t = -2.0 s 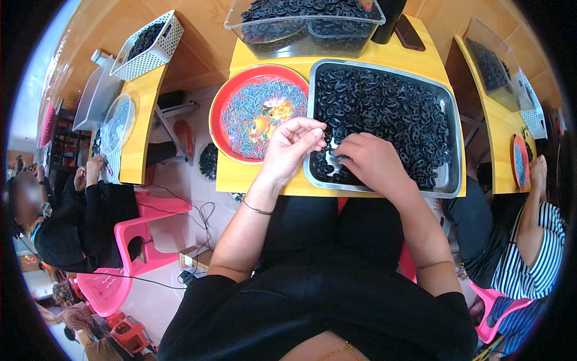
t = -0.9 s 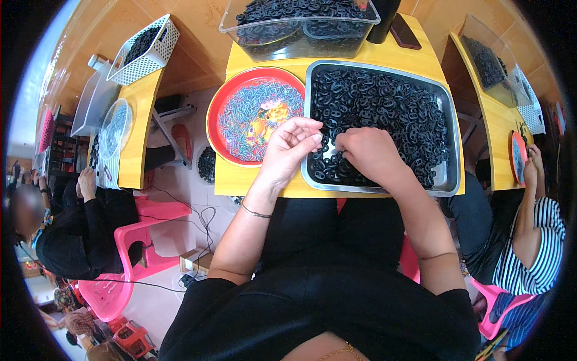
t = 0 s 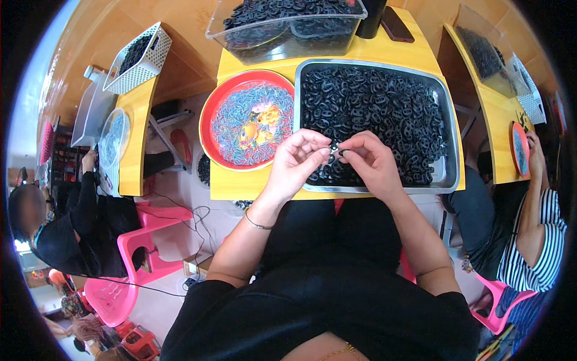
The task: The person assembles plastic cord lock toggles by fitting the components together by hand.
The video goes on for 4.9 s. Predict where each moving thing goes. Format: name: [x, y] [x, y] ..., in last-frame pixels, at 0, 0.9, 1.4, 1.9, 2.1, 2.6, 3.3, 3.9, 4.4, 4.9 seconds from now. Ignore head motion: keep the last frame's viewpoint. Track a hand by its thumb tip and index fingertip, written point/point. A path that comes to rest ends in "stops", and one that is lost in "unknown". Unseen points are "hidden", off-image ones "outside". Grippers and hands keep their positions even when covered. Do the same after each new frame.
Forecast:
small metal spring: [330, 147] [335, 157] [338, 159] [338, 154] [337, 154] [336, 151] hidden hidden hidden hidden
black plastic cord lock body: [339, 153] [340, 155] [340, 157] [342, 152] [339, 154] [340, 152] [352, 143] [348, 146] [347, 150] [344, 152]
left hand: [328, 151]/[329, 138] [335, 158]/[334, 137] [335, 160]/[331, 134] [336, 158]/[335, 148] [334, 156]/[334, 151] [333, 152]/[333, 148] [330, 155]/[330, 146] [327, 162]/[328, 155] [332, 150]/[338, 138] [331, 151]/[334, 137]

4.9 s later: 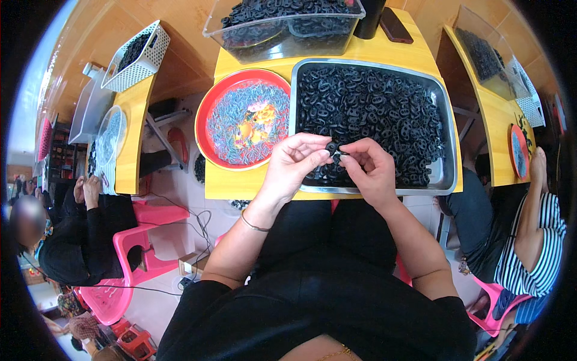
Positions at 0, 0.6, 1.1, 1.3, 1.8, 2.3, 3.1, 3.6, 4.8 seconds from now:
black plastic cord lock body: [340, 153] [339, 152] [339, 153] [340, 152] [340, 153] [336, 161] [332, 169] hidden hidden
black plastic cord lock plunger: [332, 147] [331, 147] [335, 150] [336, 150] [337, 152] [334, 159] [329, 169] hidden hidden
left hand: [326, 151]/[329, 137] [324, 149]/[326, 138] [327, 153]/[329, 142] [328, 154]/[330, 143] [330, 155]/[333, 145] [328, 155]/[330, 142] [325, 164]/[324, 141] [287, 69]/[284, 58] [248, 122]/[250, 116]
right hand: [346, 157]/[345, 147] [345, 157]/[345, 147] [344, 157]/[346, 146] [345, 157]/[348, 143] [344, 159]/[347, 144] [336, 169]/[335, 146] [334, 178]/[332, 160] [337, 169]/[339, 141] [339, 164]/[336, 154]

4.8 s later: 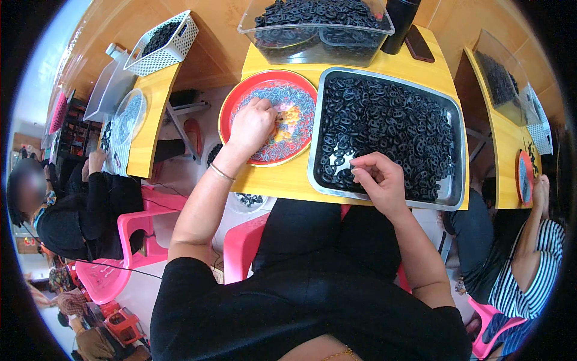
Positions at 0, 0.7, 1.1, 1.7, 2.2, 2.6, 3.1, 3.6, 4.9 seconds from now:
small metal spring: hidden [322, 115] [334, 129] [331, 125] [336, 130] [347, 141] [352, 150] [354, 154] [356, 157]
left hand: [272, 120]/[275, 115] [319, 116]/[329, 116] [332, 130]/[342, 124] [330, 129]/[338, 119] [332, 132]/[336, 124] [343, 141]/[346, 136] [349, 150]/[353, 140] [351, 154]/[353, 140] [354, 156]/[352, 158]
right hand: [358, 169]/[356, 160] [363, 161]/[361, 154] [356, 150]/[354, 147] [355, 147]/[353, 142] [354, 145]/[354, 142] [365, 153]/[364, 147] [366, 159]/[366, 149] [364, 160]/[365, 151] [365, 165]/[368, 160]

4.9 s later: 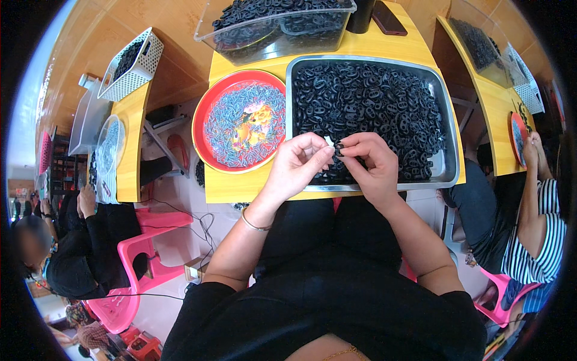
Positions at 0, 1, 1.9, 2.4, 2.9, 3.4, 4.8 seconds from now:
black plastic cord lock body: [339, 151] [339, 150] [339, 150] [348, 141] [346, 142] [349, 145] [343, 148]
black plastic cord lock plunger: hidden hidden hidden hidden [324, 152] [341, 146] [337, 148]
left hand: [332, 148]/[331, 150] [333, 151]/[332, 149] [333, 149]/[334, 148] [322, 155]/[327, 145] [327, 156]/[328, 148] [331, 149]/[333, 136] [330, 151]/[334, 135]
right hand: [346, 155]/[348, 150] [345, 153]/[342, 144] [345, 153]/[342, 146] [352, 146]/[348, 135] [352, 146]/[348, 137] [355, 147]/[352, 138] [348, 151]/[349, 141]

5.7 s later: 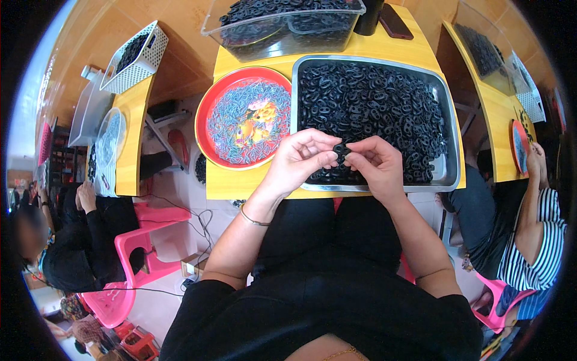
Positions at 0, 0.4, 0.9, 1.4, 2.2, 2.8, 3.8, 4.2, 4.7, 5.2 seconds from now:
black plastic cord lock body: [344, 152] [345, 150] [344, 149] [345, 150] [344, 152] [344, 152] [341, 154] [341, 161] stops
black plastic cord lock plunger: [339, 149] [340, 148] [339, 146] [339, 144] [340, 147] [340, 147] [339, 150] [339, 159] [339, 163] [337, 164]
left hand: [336, 153]/[340, 140] [337, 152]/[340, 139] [336, 151]/[339, 136] [334, 147]/[337, 134] [335, 149]/[338, 138] [337, 149]/[339, 140] [335, 147]/[340, 139] [336, 155]/[334, 136] [336, 161]/[329, 149] [336, 161]/[327, 148]
right hand: [352, 155]/[352, 145] [352, 151]/[352, 143] [353, 154]/[355, 146] [349, 157]/[355, 138] [349, 157]/[359, 130] [350, 157]/[358, 137] [347, 158]/[351, 136] [341, 170]/[341, 152] [340, 173]/[342, 156] [340, 174]/[341, 158]

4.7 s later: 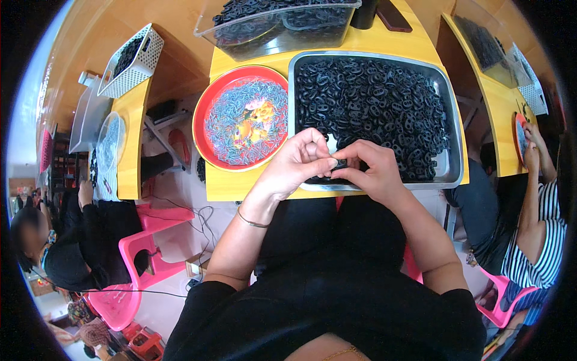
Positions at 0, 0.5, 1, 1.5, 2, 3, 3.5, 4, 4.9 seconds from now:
left hand: [335, 160]/[327, 148] [335, 161]/[325, 147] [332, 156]/[325, 144] [330, 152]/[327, 139] outside [256, 112]/[254, 110] [309, 127]/[306, 121] [294, 125]/[295, 117] [295, 126]/[292, 115]
right hand: [339, 173]/[341, 156] [339, 173]/[340, 157] [339, 171]/[338, 151] [342, 168]/[341, 136] [345, 158]/[341, 146] [345, 159]/[342, 152] [345, 151]/[341, 142] [336, 142]/[330, 135] [328, 124]/[326, 122]

